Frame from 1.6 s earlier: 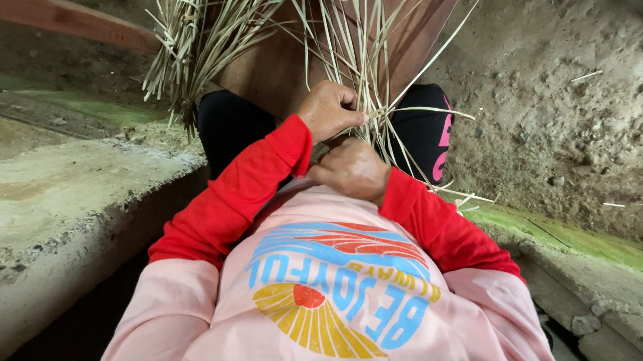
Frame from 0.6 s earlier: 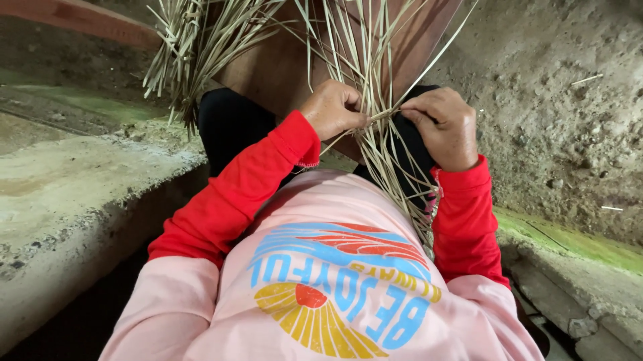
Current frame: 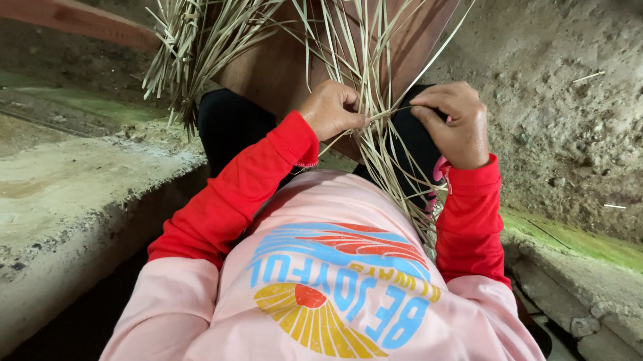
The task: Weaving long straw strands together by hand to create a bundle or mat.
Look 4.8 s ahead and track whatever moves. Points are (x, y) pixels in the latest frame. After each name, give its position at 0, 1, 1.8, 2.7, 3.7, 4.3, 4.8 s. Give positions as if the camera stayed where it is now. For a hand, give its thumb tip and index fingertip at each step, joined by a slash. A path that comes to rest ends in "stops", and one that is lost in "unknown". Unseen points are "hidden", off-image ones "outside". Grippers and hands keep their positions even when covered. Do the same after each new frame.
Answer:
left hand: (363, 122)/(358, 123) (372, 118)/(358, 120) (370, 112)/(371, 107) (374, 120)/(369, 120) (379, 113)/(370, 118) (375, 114)/(364, 117) (378, 120)/(374, 121)
right hand: (411, 105)/(412, 101) (382, 118)/(384, 92) (386, 111)/(395, 110) (383, 128)/(373, 126) (389, 129)/(390, 122) (377, 111)/(386, 108) (399, 118)/(398, 107)

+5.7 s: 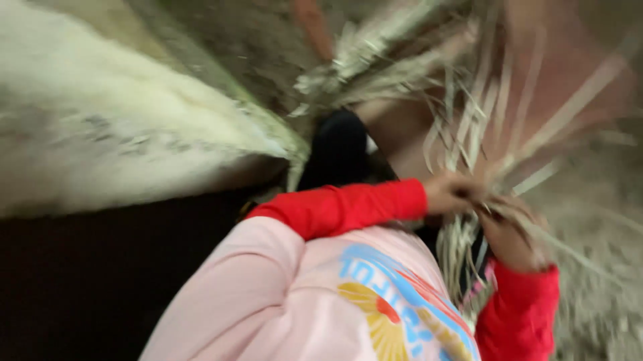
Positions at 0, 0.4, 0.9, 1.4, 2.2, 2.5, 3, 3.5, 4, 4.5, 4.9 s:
partly woven bunch of long straw strands: (472, 199) (508, 245) (505, 249) (439, 149) (427, 141) stops
left hand: (474, 207)/(481, 199) (506, 250)/(512, 249) (507, 263)/(519, 255) (435, 158)/(442, 143) (422, 147)/(424, 139) (424, 152)/(427, 143) (425, 151)/(428, 143) (424, 149)/(426, 145) (426, 150)/(426, 145) (426, 150)/(428, 151) (429, 144)/(434, 139)
right hand: (478, 210)/(484, 200) (513, 253)/(516, 244) (512, 259)/(517, 261) (445, 155)/(438, 145) (426, 143)/(424, 132) (429, 140)/(424, 134) (433, 137)/(437, 127) (434, 141)/(443, 121) (437, 149)/(436, 144) (437, 155)/(436, 148) (429, 156)/(429, 166)

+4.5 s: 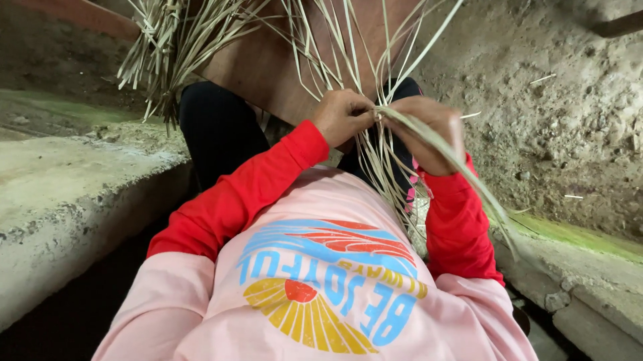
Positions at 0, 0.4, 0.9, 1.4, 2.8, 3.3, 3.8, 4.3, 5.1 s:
left hand: (375, 118)/(377, 118) (376, 111)/(380, 105) (374, 117)/(374, 111) (376, 121)/(379, 112) (379, 116)/(382, 119) stops
right hand: (380, 118)/(377, 111) (377, 123)/(379, 132) (379, 110)/(381, 113) (390, 113)/(390, 106) (385, 129)/(387, 117) (393, 122)/(398, 143) (393, 117)/(398, 120) (387, 117)/(388, 113) (380, 125)/(389, 118)

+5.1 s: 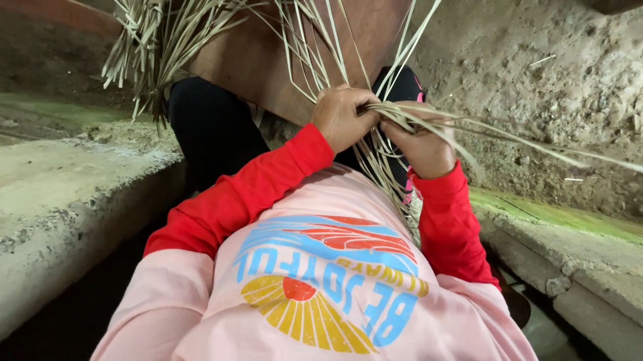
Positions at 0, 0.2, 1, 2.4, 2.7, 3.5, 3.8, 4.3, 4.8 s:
partly woven bunch of long straw strands: (378, 110) (379, 110) (374, 108) (369, 103) (369, 97) (368, 91) (368, 92) (360, 93) (358, 95)
left hand: (376, 113)/(378, 113) (374, 115)/(378, 113) (367, 114)/(372, 108) (366, 103)/(367, 93) (365, 99)/(366, 97) (366, 99)/(367, 92) (366, 95)/(368, 87) (369, 99)/(367, 88) (362, 98)/(362, 87)
right hand: (376, 118)/(385, 111) (389, 115)/(400, 109) (384, 98)/(395, 100) (549, 74)/(613, 53) (404, 151)/(402, 131) (435, 88)/(436, 81) (378, 119)/(377, 110) (351, 133)/(351, 114) (394, 176)/(369, 167)

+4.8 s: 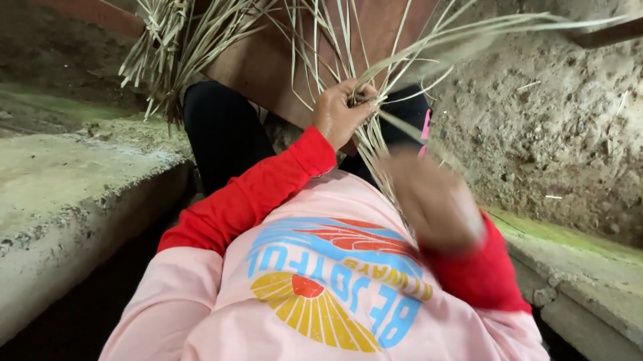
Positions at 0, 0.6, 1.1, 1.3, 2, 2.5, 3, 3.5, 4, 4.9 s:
partly woven bunch of long straw strands: (371, 104) (374, 108) (375, 112) (376, 115) (374, 113) (377, 109) (375, 110) (373, 113) (370, 106) (353, 125)
left hand: (374, 107)/(375, 98) (370, 117)/(384, 99) (375, 115)/(385, 100) (373, 116)/(384, 103) (374, 117)/(375, 107) (374, 108)/(376, 105) (379, 112)/(380, 101) (379, 110)/(378, 98) (368, 106)/(373, 89) (316, 30)/(318, 35)
right hand: (411, 182)/(386, 173) (385, 115)/(390, 115) (414, 112)/(413, 111) (391, 117)/(387, 114) (411, 94)/(414, 100) (478, 159)/(470, 148) (394, 115)/(394, 108) (382, 127)/(383, 123) (382, 118)/(381, 117) (350, 143)/(356, 120)

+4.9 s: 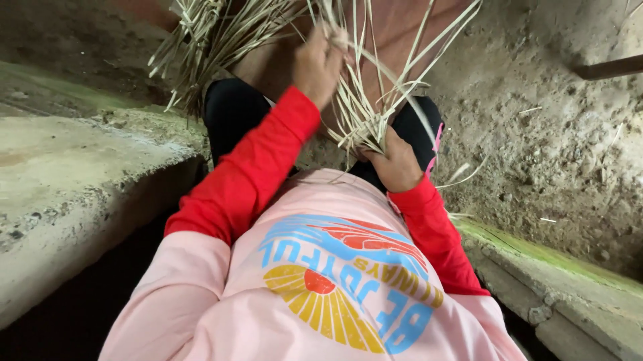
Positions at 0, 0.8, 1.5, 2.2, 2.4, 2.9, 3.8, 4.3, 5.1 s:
partly woven bunch of long straw strands: (370, 132) (364, 105) (379, 99) (394, 103) (402, 109) (397, 128) (375, 89) (364, 88) (360, 92)
left hand: (344, 39)/(345, 44) (361, 93)/(347, 99) (408, 143)/(423, 100) (372, 121)/(413, 75) (368, 152)/(429, 80) outside (379, 114)/(401, 45) (344, 86)/(342, 87) (354, 95)/(354, 90)
right hand: (364, 150)/(371, 128) (356, 115)/(368, 108) (373, 129)/(387, 110) (381, 121)/(381, 104) (394, 127)/(393, 116) (386, 149)/(386, 120) (384, 172)/(400, 137) (382, 85)/(378, 75) (363, 81)/(362, 80)

